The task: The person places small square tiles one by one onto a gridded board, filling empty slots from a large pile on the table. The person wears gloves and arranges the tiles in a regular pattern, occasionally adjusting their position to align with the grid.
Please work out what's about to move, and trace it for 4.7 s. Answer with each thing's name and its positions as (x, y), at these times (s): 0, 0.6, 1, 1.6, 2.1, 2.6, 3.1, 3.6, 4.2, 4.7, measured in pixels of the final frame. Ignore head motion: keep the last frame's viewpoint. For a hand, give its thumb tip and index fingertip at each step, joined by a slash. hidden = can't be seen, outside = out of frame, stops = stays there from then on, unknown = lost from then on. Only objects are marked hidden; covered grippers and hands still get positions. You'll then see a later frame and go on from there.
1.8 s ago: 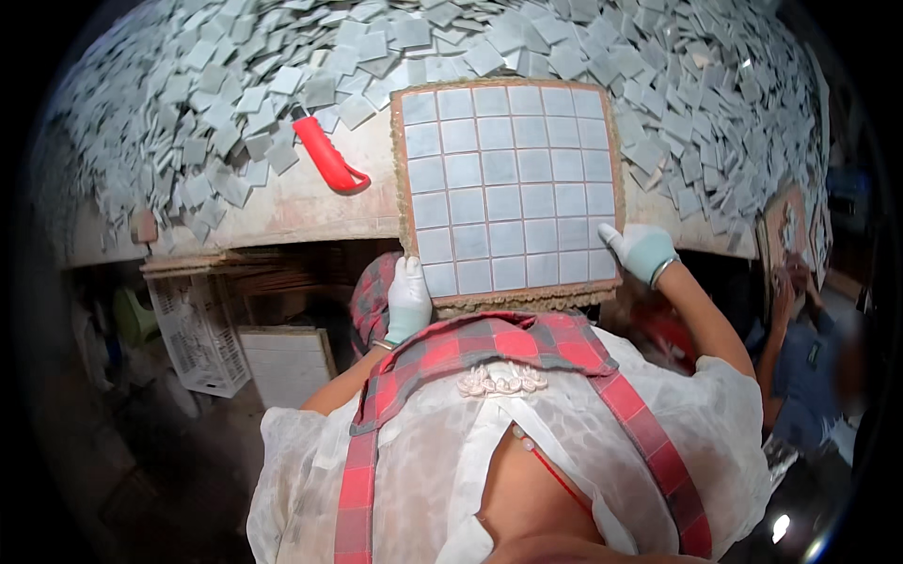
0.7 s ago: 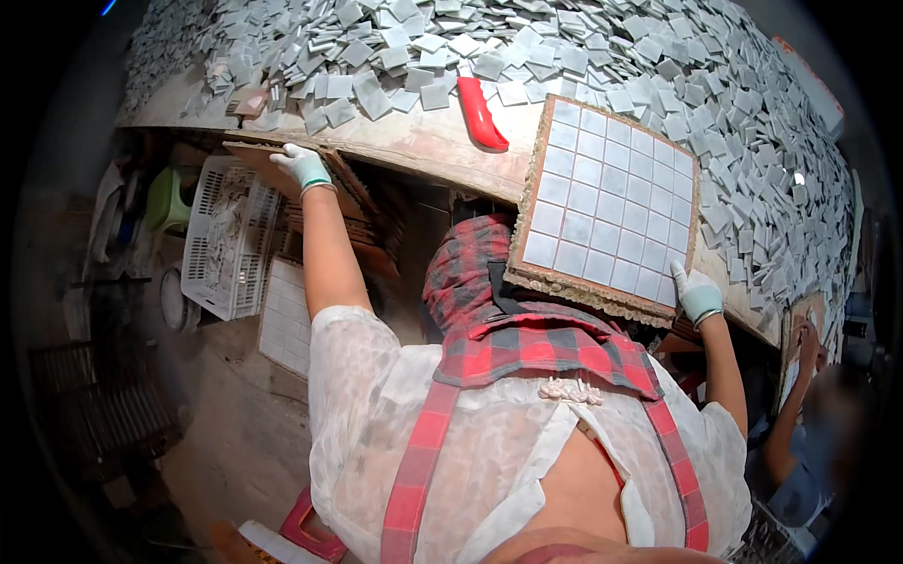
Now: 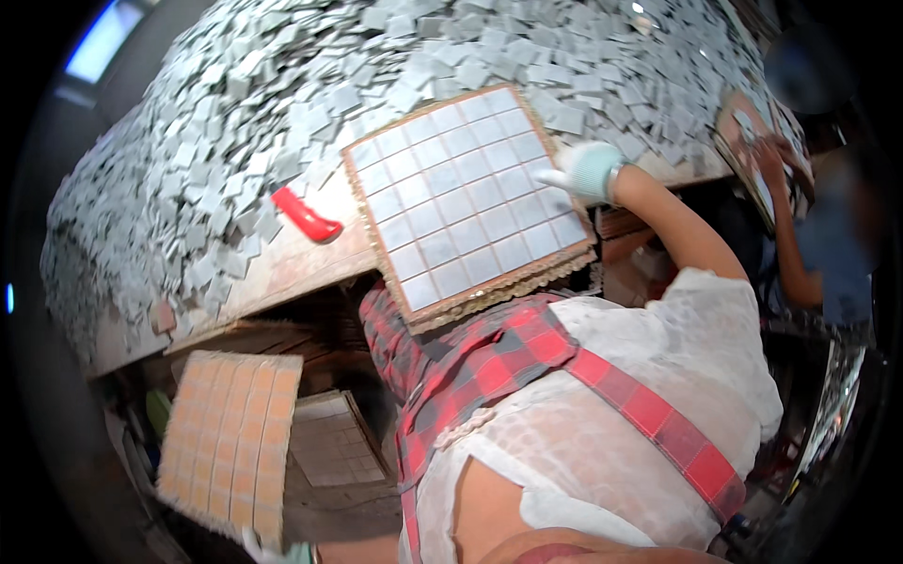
orange grid board: (230, 441) (471, 212) (468, 159) (470, 173) stops
bunch of pale square tiles: hidden hidden hidden (529, 8) (531, 27) (521, 61) (486, 134) (508, 135) (497, 127) (483, 116)
left hand: (239, 515)/(242, 501) (320, 261)/(329, 257) (353, 190)/(350, 179) (522, 16)/outside (543, 26)/outside (514, 29)/outside (446, 137)/(450, 89) (501, 39)/(476, 36) (498, 50)/(492, 51) (392, 74)/(396, 63)
right hand: (541, 189)/(548, 173) (568, 188)/(556, 187) (561, 157)/(567, 168) (562, 10)/outside (549, 21)/outside (549, 63)/(538, 18) (532, 115)/(516, 100) (537, 62)/(549, 53) (518, 74)/(504, 60) (474, 61)/(474, 53)

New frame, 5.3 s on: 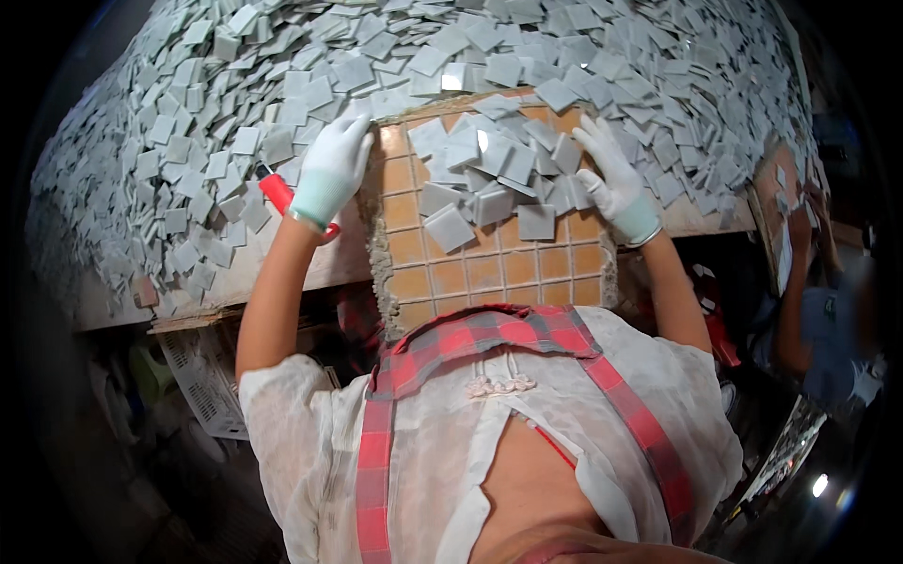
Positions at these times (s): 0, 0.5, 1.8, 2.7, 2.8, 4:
orange grid board: (491, 219) (479, 202) stops
pale square tile: hidden hidden (372, 245) (412, 265) (412, 266) (441, 262)
pale square tile: (449, 228) (449, 228) (449, 228) (454, 243) (451, 242) (517, 250)
left hand: (367, 138)/(365, 121) (387, 239)/(355, 207) (347, 242)/(371, 220) (418, 292)/(418, 263) (418, 285)/(413, 262) (437, 276)/(439, 250)
right hand: (578, 172)/(580, 128) (569, 152)/(574, 113) (458, 234)/(460, 199) (458, 241)/(456, 223) (459, 240)/(453, 224) (531, 264)/(527, 251)

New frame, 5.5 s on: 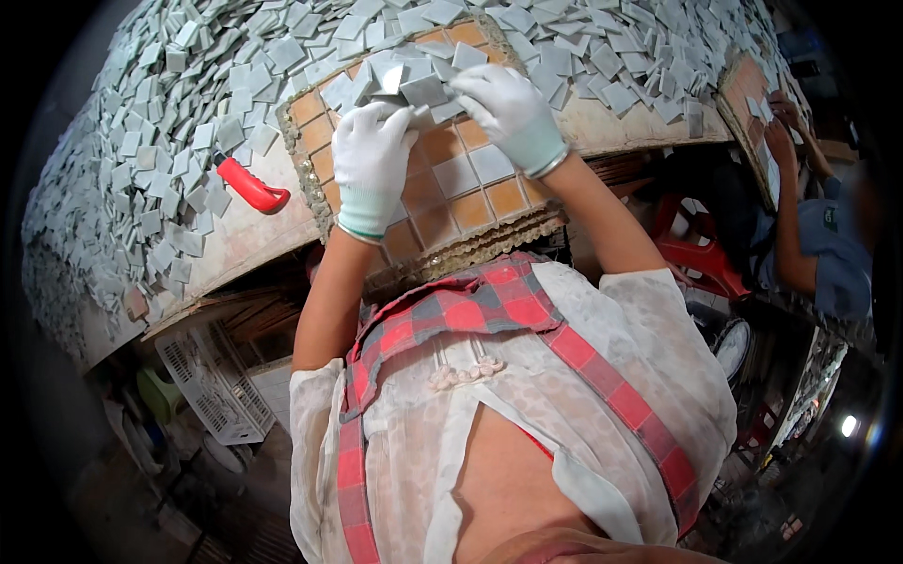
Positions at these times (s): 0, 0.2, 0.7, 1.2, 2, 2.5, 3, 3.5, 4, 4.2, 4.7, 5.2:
pale square tile: (419, 118) (406, 128) (379, 175) (355, 223) stops
pale square tile: hidden hidden (409, 128) (290, 161) (338, 236) (374, 251) stops
pale square tile: hidden hidden hidden (389, 143) (335, 185) stops
pale square tile: hidden hidden hidden hidden (390, 137) (388, 142) (386, 146) (425, 135) (403, 175) (410, 187) (426, 176) (421, 191)
left hand: (409, 134)/(407, 103) (399, 149)/(392, 133) (404, 152)/(412, 105) (312, 157)/(290, 150) (354, 256)/(319, 223) (377, 264)/(371, 249) (358, 213)/(336, 179) (394, 162)/(374, 124) (368, 163)/(405, 148) (364, 179)/(390, 162) (352, 190)/(346, 163) (379, 200)/(365, 167)
right hand: (461, 102)/(456, 89) (432, 97)/(430, 83) (519, 166)/(518, 145) (490, 165)/(494, 147) (354, 198)/(347, 189) (351, 196)/(335, 180) (382, 131)/(369, 119) (429, 155)/(427, 120) (424, 194)/(420, 178) (430, 204)/(422, 186) (437, 173)/(429, 164) (433, 205)/(423, 187)

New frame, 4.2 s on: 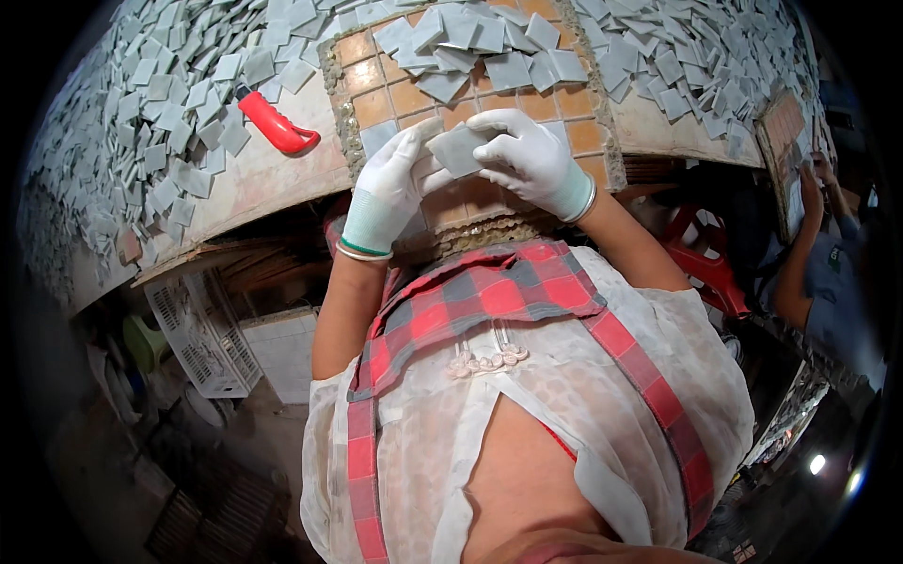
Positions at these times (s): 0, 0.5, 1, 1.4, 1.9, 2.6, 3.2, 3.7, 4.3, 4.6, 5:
pale square tile: (459, 149) (477, 140) (469, 156) stops
pale square tile: (423, 135) (412, 151) (416, 138) (422, 127) stops
pale square tile: hidden hidden hidden hidden (476, 75) (457, 118) stops
pale square tile: hidden hidden hidden hidden hidden (416, 63) (360, 99) (367, 106) stops
pale square tile: hidden hidden hidden hidden hidden hidden (419, 57) (376, 68) (361, 72) stops
pale square tile: hidden hidden hidden hidden hidden hidden hidden hidden (414, 54) (409, 23) (400, 86)
left hand: (411, 132)/(438, 120) (393, 142)/(390, 113) (418, 158)/(411, 120) (424, 147)/(418, 117) (411, 133)/(417, 108) (427, 71)/(407, 42) (362, 108)/(352, 89) (375, 124)/(373, 110) (378, 93)/(372, 78) (388, 79)/(354, 51) (359, 80)/(349, 56)
right hand: (478, 170)/(477, 150) (490, 140)/(483, 129) (479, 172)/(471, 152) (453, 119)/(458, 105) (465, 82)/(469, 72) (465, 111)/(467, 99) (473, 6)/outside (375, 48)/(374, 43) (421, 72)/(414, 42) (429, 22)/(433, 17) (412, 95)/(425, 82)

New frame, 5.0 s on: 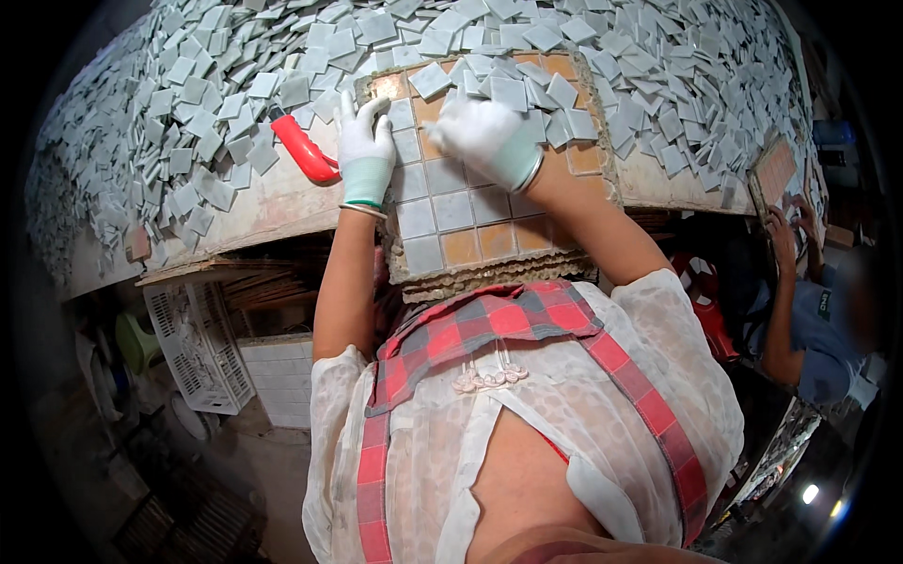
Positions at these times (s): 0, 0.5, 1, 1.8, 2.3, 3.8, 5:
pale square tile: (429, 80) (429, 80) (429, 80) (419, 115) (449, 213) (460, 245) (458, 246)
pale square tile: hidden hidden hidden hidden (463, 86) (476, 132) (472, 133)
left hand: (390, 120)/(383, 94) (445, 156)/(429, 116) (434, 131)/(439, 117) (406, 125)/(396, 104) (445, 236)/(446, 215) (450, 266)/(450, 232) (437, 258)/(434, 229)
right hand: (441, 141)/(453, 130) (467, 97)/(467, 84) (517, 78)/(510, 81) (528, 158)/(515, 148) (463, 90)/(464, 79) (478, 124)/(477, 111) (526, 156)/(521, 142)

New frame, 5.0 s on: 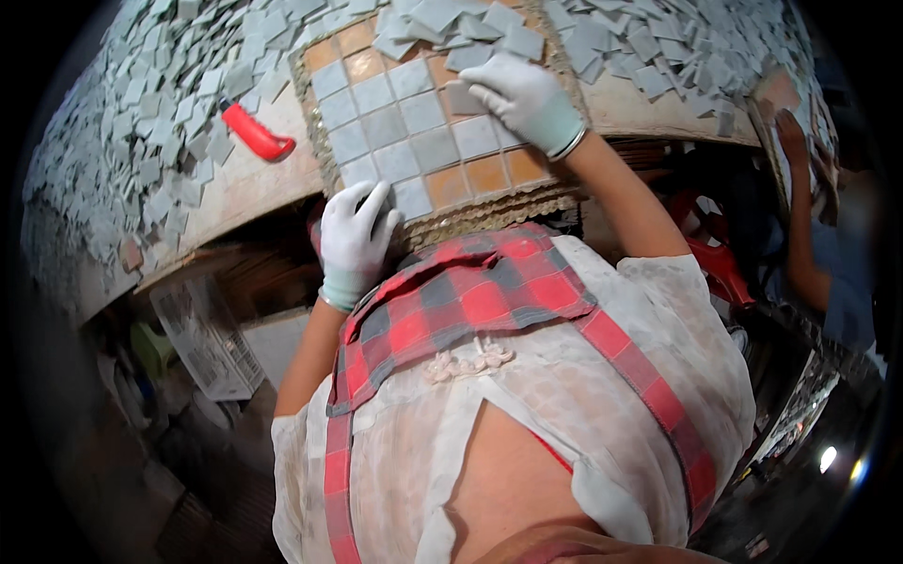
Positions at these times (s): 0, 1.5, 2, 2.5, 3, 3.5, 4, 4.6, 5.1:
pale square tile: hidden (435, 80) (445, 170) (450, 184) (455, 184) (455, 184) (455, 184) (455, 184) hidden
pale square tile: hidden (502, 59) (502, 59) (502, 59) (496, 74) (493, 89) (495, 93) (496, 89) hidden
pale square tile: hidden (525, 40) (525, 40) (525, 40) (525, 40) (525, 40) (525, 40) (523, 35) (546, 69)
left hand: (394, 214)/(385, 184) (409, 70)/(422, 62) (430, 175)/(429, 147) (436, 208)/(446, 180) (448, 207)/(456, 169) (446, 211)/(447, 182) (445, 214)/(453, 193) (443, 202)/(444, 156) (501, 113)/(508, 84)
right hand: (474, 92)/(466, 79) (567, 137)/(564, 125) (554, 138)/(543, 107) (548, 110)/(536, 87) (496, 63)/(493, 53) (486, 90)/(476, 73) (497, 103)/(488, 76) (518, 47)/(518, 18) (549, 51)/(536, 48)

